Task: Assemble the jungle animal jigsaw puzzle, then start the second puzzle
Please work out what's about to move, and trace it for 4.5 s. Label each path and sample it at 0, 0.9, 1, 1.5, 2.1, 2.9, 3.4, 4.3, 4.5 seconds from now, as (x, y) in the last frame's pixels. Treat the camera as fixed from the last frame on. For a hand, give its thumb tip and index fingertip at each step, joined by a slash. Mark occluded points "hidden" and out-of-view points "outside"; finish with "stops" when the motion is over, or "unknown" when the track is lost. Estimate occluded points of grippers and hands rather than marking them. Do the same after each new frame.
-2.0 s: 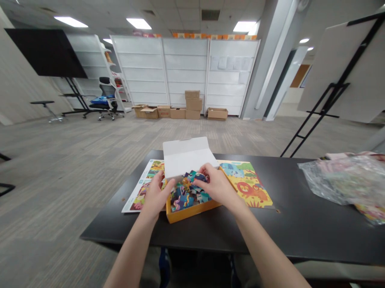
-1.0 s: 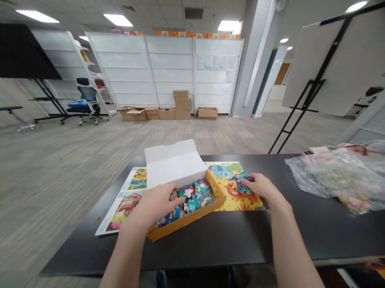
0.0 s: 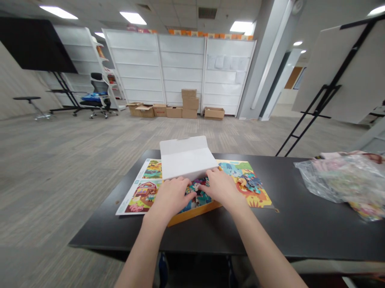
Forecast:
yellow puzzle box with white lid: (189, 179) (189, 179) (189, 179) (189, 179) (189, 179) (189, 179) (189, 179) (188, 174) (181, 167)
handful of multicolored puzzle pieces: (203, 182) (205, 182) (205, 182) (204, 172) (198, 178) (247, 168) (237, 180) hidden hidden
left hand: (193, 191)/(189, 187) (194, 191)/(189, 189) (194, 191)/(189, 189) (188, 173)/(190, 168) (200, 176)/(194, 168) (199, 184)/(198, 177) (196, 195)/(195, 186) (168, 167)/(169, 171) (163, 162)/(164, 167)
right hand: (200, 186)/(207, 178) (213, 179)/(209, 178) (214, 178)/(210, 177) (201, 175)/(197, 169) (200, 186)/(197, 183) (247, 164)/(248, 162) (237, 177)/(235, 177) (222, 174)/(224, 181) (217, 171)/(215, 170)

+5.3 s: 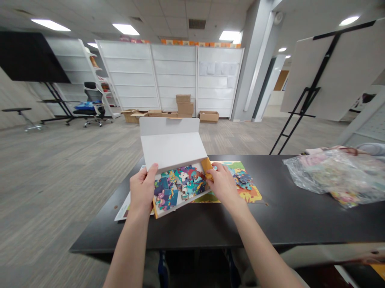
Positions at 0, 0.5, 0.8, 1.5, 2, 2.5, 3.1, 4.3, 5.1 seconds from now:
yellow puzzle box with white lid: (176, 168) (177, 167) (177, 167) (174, 167) (173, 167) (172, 167) (171, 166) (152, 164) (159, 162)
small bunch of puzzle pieces: hidden (201, 184) (208, 179) (209, 166) (225, 181) hidden hidden hidden hidden
handful of teal puzzle pieces: hidden hidden hidden hidden (185, 182) (192, 179) (193, 182) (219, 177) (208, 190)
left hand: (158, 165)/(161, 168) (158, 165)/(161, 170) (159, 166)/(161, 172) (156, 165)/(159, 170) (154, 165)/(156, 169) (155, 166)/(157, 170) (154, 166)/(157, 171) (135, 166)/(136, 171) (141, 163)/(144, 167)
right hand: (210, 179)/(207, 174) (204, 182)/(204, 179) (209, 179)/(209, 175) (211, 168)/(208, 166) (229, 181)/(226, 182) (200, 181)/(199, 175) (191, 191)/(195, 182) (215, 181)/(214, 172) (210, 164)/(206, 163)

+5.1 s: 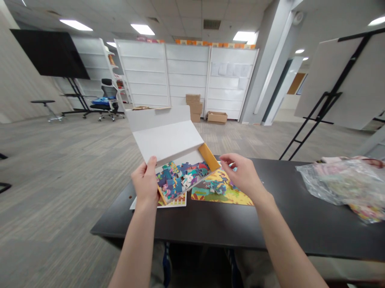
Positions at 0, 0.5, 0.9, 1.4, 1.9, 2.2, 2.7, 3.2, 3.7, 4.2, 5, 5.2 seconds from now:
yellow puzzle box with white lid: (173, 158) (181, 160) (188, 162) (191, 160) (188, 158) (188, 158) (168, 156) (166, 153) (176, 152) (190, 164) stops
handful of teal and white puzzle pieces: (188, 176) (197, 177) (196, 179) (196, 178) (199, 177) (196, 176) (231, 149) (221, 168) (224, 175) stops
stack of red and navy puzzle pieces: hidden hidden hidden hidden hidden hidden (204, 165) (204, 165) (204, 165) (211, 188) (207, 187) (207, 187)
right hand: (222, 164)/(218, 163) (195, 191)/(195, 170) (196, 191)/(196, 171) (196, 186)/(195, 175) (197, 181)/(195, 173) (195, 180)/(194, 172) (228, 151)/(234, 142) (219, 170)/(221, 163) (230, 159)/(229, 157) (216, 183)/(205, 182) (212, 187)/(206, 182) (213, 190)/(206, 182)

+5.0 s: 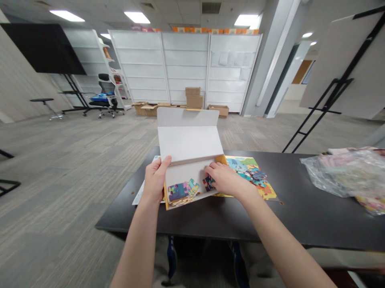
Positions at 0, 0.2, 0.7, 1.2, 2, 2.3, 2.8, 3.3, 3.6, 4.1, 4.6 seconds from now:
yellow puzzle box with white lid: (190, 159) (191, 159) (187, 159) (186, 158) (189, 157) (187, 156) (174, 151) (189, 154) (192, 154) (201, 155) (206, 158)
stack of red and navy puzzle pieces: (209, 182) (209, 182) (205, 177) (204, 175) (201, 171) (203, 171) (257, 156) (258, 166) (255, 173) stops
stack of purple puzzle pieces: (183, 191) (183, 191) (183, 191) (183, 191) (183, 191) (183, 191) (183, 191) (183, 191) (183, 191) (196, 191) (194, 192)
left hand: (174, 156)/(175, 159) (174, 156)/(175, 160) (172, 156)/(174, 160) (172, 155)/(174, 159) (174, 157)/(176, 161) (173, 156)/(175, 158) (157, 154)/(158, 159) (171, 155)/(171, 158) (175, 154)/(174, 160) (181, 155)/(183, 163) (185, 157)/(187, 165)
right hand: (214, 182)/(208, 177) (215, 185)/(208, 177) (206, 181)/(201, 171) (210, 179)/(203, 171) (202, 179)/(199, 167) (201, 179)/(202, 173) (247, 158)/(254, 156) (248, 168)/(252, 166) (250, 163)/(254, 160) (202, 209)/(196, 194) (197, 196)/(197, 196)

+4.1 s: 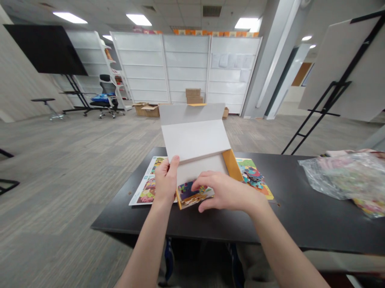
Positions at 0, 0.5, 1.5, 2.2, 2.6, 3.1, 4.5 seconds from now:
yellow puzzle box with white lid: (199, 156) (204, 159) (207, 161) (203, 160) (202, 159) (192, 155) (195, 160)
stack of purple puzzle pieces: (193, 192) (191, 193) (195, 193) (193, 194) (193, 195) (194, 182) (198, 190)
left hand: (179, 156)/(180, 164) (183, 158)/(185, 166) (186, 159)/(189, 167) (182, 159)/(181, 171) (181, 159)/(182, 170) (173, 155)/(175, 161) (178, 158)/(179, 161)
right hand: (199, 210)/(193, 195) (194, 197)/(194, 197) (199, 199)/(196, 186) (195, 201)/(193, 191) (195, 201)/(190, 194) (196, 186)/(191, 182) (203, 194)/(199, 189)

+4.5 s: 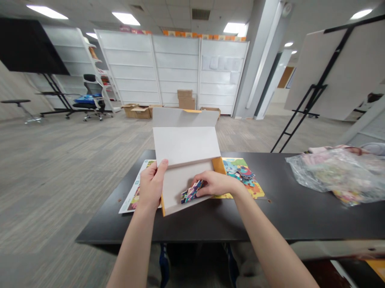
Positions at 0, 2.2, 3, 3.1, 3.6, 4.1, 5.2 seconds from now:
yellow puzzle box with white lid: (188, 162) hidden (306, 125) (325, 131) (310, 165) (314, 166) (314, 166)
stack of purple puzzle pieces: (192, 192) (214, 186) stops
right hand: (197, 196)/(193, 190) (238, 178)/(231, 155) (318, 166)/(320, 168) (319, 167)/(320, 170) (296, 175)/(298, 177) (303, 177)/(306, 173) (260, 176)/(255, 174)

